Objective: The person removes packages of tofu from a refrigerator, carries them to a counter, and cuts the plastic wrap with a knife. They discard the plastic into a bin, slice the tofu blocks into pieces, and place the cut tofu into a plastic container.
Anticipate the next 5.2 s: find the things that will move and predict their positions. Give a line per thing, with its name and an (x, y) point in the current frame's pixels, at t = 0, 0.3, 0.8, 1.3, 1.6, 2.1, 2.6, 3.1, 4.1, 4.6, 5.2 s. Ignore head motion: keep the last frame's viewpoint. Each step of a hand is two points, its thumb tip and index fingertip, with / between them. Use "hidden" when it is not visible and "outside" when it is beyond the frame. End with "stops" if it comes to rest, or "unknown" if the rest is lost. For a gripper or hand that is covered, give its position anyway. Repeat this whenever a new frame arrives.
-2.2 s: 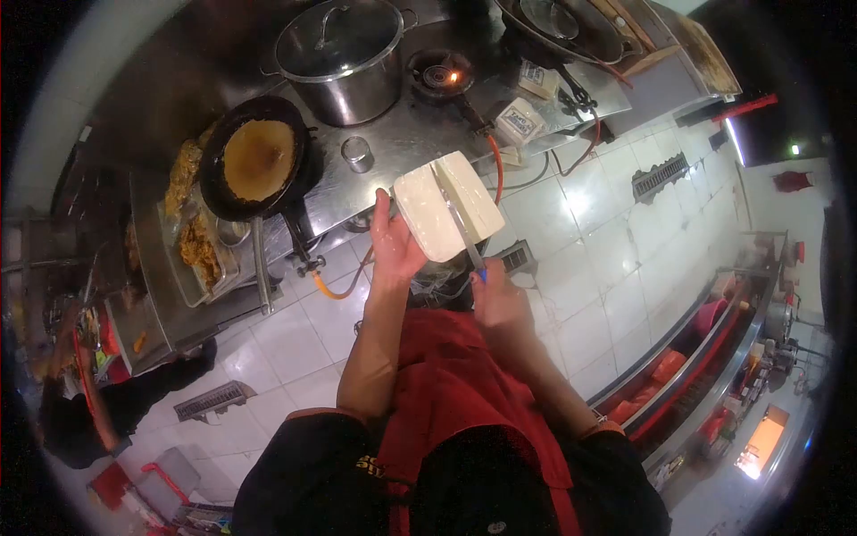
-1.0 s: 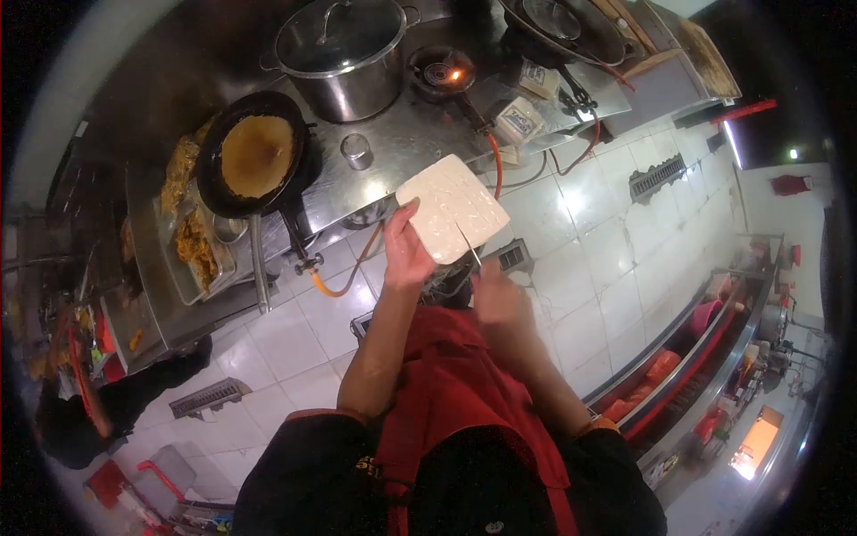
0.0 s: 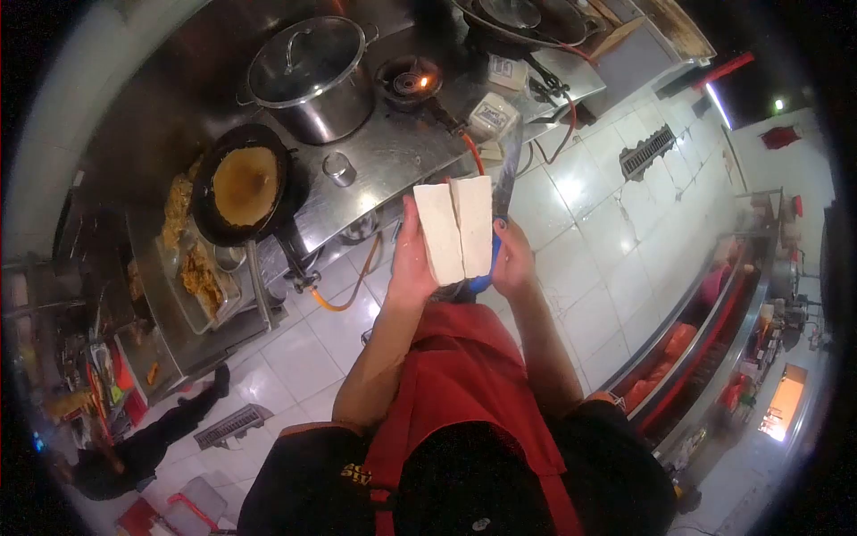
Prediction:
blue-handled knife: (502, 212) (483, 196) (464, 254) (466, 244) (467, 236) (465, 232) (462, 229) (459, 225) (433, 247) (435, 249) (432, 276)
white tofu block: (454, 229) (440, 228) (420, 216) (429, 216) (436, 221) (443, 231) (433, 224) (425, 220) (420, 217) (424, 218) (421, 226)
left hand: (406, 196)/(449, 180) (397, 194)/(442, 172) (378, 193)/(425, 165) (375, 195)/(429, 163) (379, 196)/(436, 164) (379, 207)/(441, 171) (376, 206)/(432, 171) (368, 213)/(406, 186) (365, 196)/(404, 162) (359, 197)/(401, 157) (355, 206)/(399, 160)
right hand: (499, 215)/(477, 203) (466, 214)/(463, 204) (472, 301)/(486, 298) (468, 289)/(482, 289) (469, 281)/(482, 279) (468, 278)/(480, 262) (462, 264)/(472, 224) (474, 257)/(468, 252) (445, 294)/(457, 288) (442, 287)/(453, 282) (434, 286)/(438, 279)

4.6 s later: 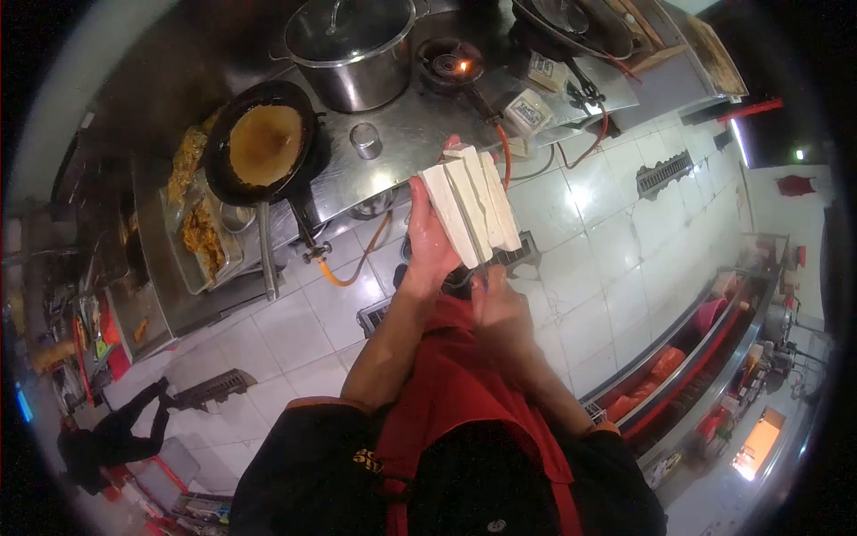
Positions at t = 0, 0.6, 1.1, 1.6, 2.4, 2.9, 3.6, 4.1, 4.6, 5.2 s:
blue-handled knife: (471, 239) (468, 266) (464, 294) (445, 288) (542, 251) (542, 272) (547, 271) (546, 268) (548, 266) (577, 265)
white tofu block: (470, 205) (470, 213) (444, 205) (429, 208) (470, 218) (557, 178) (515, 128) (495, 129) (516, 132) hidden
left hand: (406, 172)/(453, 138) (404, 181)/(454, 141) (360, 191)/(426, 144) (346, 193)/(411, 147) (435, 181)/(475, 179) (551, 156)/(563, 171) (518, 110)/(517, 115) (495, 129)/(490, 122) (514, 133)/(503, 131) (545, 98)/(547, 94)
right hand: (473, 278)/(484, 275) (463, 276)/(468, 269) (458, 260)/(447, 292) (446, 237)/(433, 288) (573, 279)/(549, 304) (540, 269)/(537, 280) (547, 272)/(546, 276) (546, 269)/(547, 273) (547, 267)/(547, 270) (575, 263)/(571, 270)

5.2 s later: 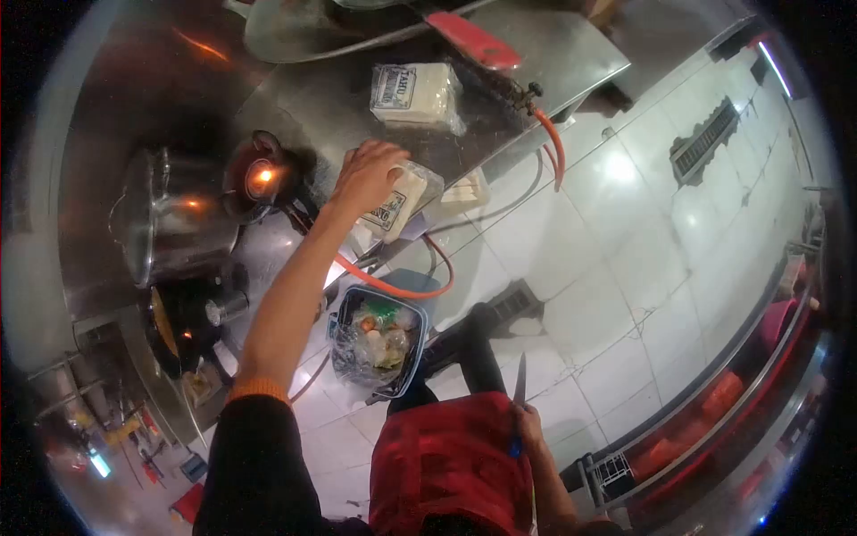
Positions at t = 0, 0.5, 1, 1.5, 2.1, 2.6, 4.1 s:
blue-handled knife: (518, 399) (531, 419) (523, 379) (357, 485) (276, 498) (258, 522) (196, 488)
white tofu block: (396, 198) (379, 178) (375, 195) (287, 453) (258, 457) (207, 460) (183, 449)
printed clear plastic tofu wrapper: (394, 202) (378, 182) (375, 198) (284, 459) (256, 459) (207, 464) (183, 452)
left hand: (393, 161)/(399, 149) (370, 143)/(367, 135) (354, 182)/(348, 177) (217, 498)/(188, 469) (202, 451)/(233, 453) (166, 458)/(177, 453) (158, 464)/(161, 448)
right hand: (513, 399)/(508, 407) (523, 421)/(519, 426) (512, 392)/(520, 395) (331, 502)/(330, 458) (266, 502)/(268, 483) outside (209, 505)/(220, 508)

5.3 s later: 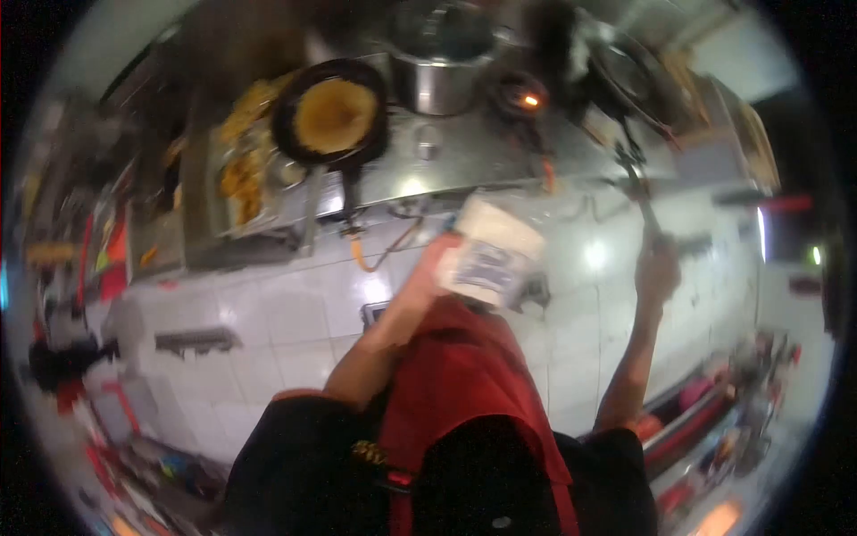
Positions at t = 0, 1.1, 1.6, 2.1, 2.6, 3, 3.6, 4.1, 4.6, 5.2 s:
blue-handled knife: (647, 214) (561, 218) (581, 233) (602, 225) (603, 225) (600, 226) (614, 215) (597, 214) (599, 195) (598, 227)
white tofu block: (490, 252) (504, 245) (540, 238) (555, 239) (555, 236) (550, 237) (556, 246) (546, 257) (524, 260) (495, 213)
printed clear plastic tofu wrapper: (487, 260) (508, 250) (542, 250) (550, 247) (549, 243) (545, 249) (554, 259) (548, 270) (534, 270) (517, 233)
left hand: (462, 264)/(465, 239) (479, 225)/(502, 220) (547, 223)/(529, 195) (538, 199)/(534, 186) (529, 183)/(529, 163) (521, 234)/(527, 234) (550, 216)/(533, 163) (551, 239)/(547, 221) (518, 241)/(526, 222) (468, 192)/(482, 187)
right hand: (650, 227)/(657, 239) (539, 227)/(541, 221) (551, 240)/(542, 222) (566, 243)/(560, 222) (572, 246)/(560, 223) (580, 249)/(563, 230) (587, 239)/(573, 221) (574, 244)/(559, 229) (575, 204)/(575, 200) (564, 238)/(573, 236)

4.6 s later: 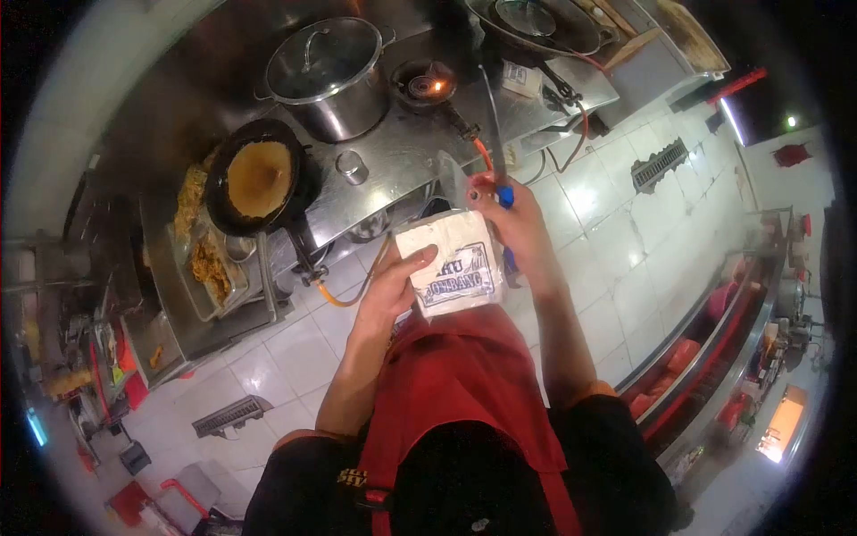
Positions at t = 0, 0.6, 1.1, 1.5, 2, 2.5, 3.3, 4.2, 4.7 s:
blue-handled knife: (499, 167) (517, 198) (525, 233) (461, 233) (519, 201) (461, 230) (446, 229) (521, 253) (526, 203)
white tofu block: (449, 263) (409, 225) (349, 200) (375, 211) (451, 206) (426, 205) (428, 207) (389, 207) (452, 211)
printed clear plastic tofu wrapper: (455, 272) (430, 240) (446, 276) (438, 245) hidden hidden hidden (439, 255) hidden
left hand: (431, 249)/(440, 223) (372, 218)/(391, 203) (318, 209)/(331, 188) (325, 220)/(348, 196) (364, 184)/(435, 174) (369, 194)/(426, 168) (360, 192)/(423, 167) (355, 220)/(389, 176) (410, 201)/(429, 189)
right hand: (473, 189)/(477, 183) (484, 225)/(494, 218) (499, 266)/(499, 261) (452, 253)/(455, 243) (489, 219)/(486, 197) (473, 276)/(478, 259) (454, 275)/(460, 266) (525, 289)/(535, 281) (502, 218)/(500, 204)

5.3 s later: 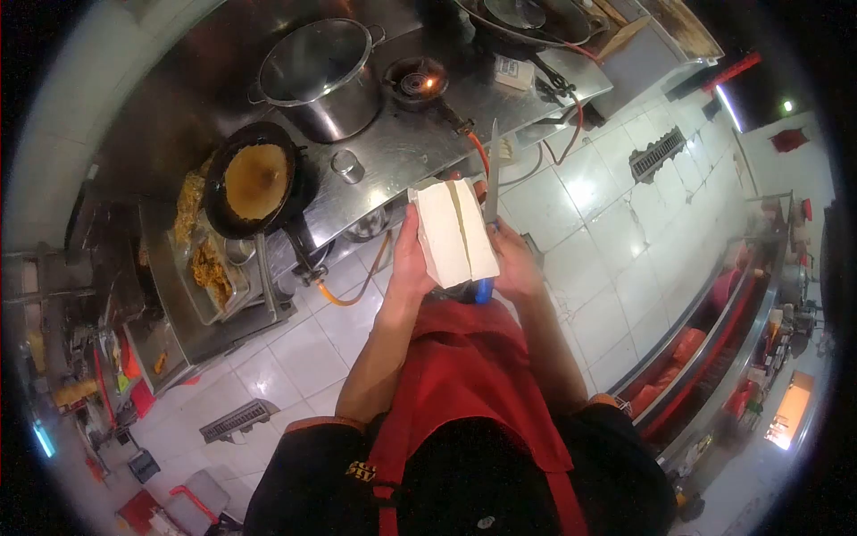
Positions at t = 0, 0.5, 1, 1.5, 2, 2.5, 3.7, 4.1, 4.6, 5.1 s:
blue-handled knife: (491, 208) (502, 206) (474, 240) (470, 229) (469, 229) (478, 241) (438, 240) (426, 240) (429, 243) hidden
white tofu block: (455, 232) (453, 226) (428, 208) (437, 213) (439, 215) (437, 214) (412, 211) (410, 210) (413, 219) (411, 221)
left hand: (406, 195)/(457, 172) (409, 197)/(455, 179) (380, 189)/(424, 158) (383, 190)/(435, 159) (381, 198)/(437, 164) (377, 196)/(430, 161) (358, 195)/(394, 160) (353, 191)/(388, 151) (356, 195)/(396, 146) (360, 206)/(397, 149)
right hand: (489, 219)/(472, 205) (488, 223)/(482, 209) (483, 282)/(494, 282) (478, 275)/(489, 274) (472, 267)/(482, 263) (468, 264)/(473, 248) (458, 286)/(467, 282) (442, 289)/(452, 280) (433, 287)/(445, 275) (427, 291)/(433, 294)

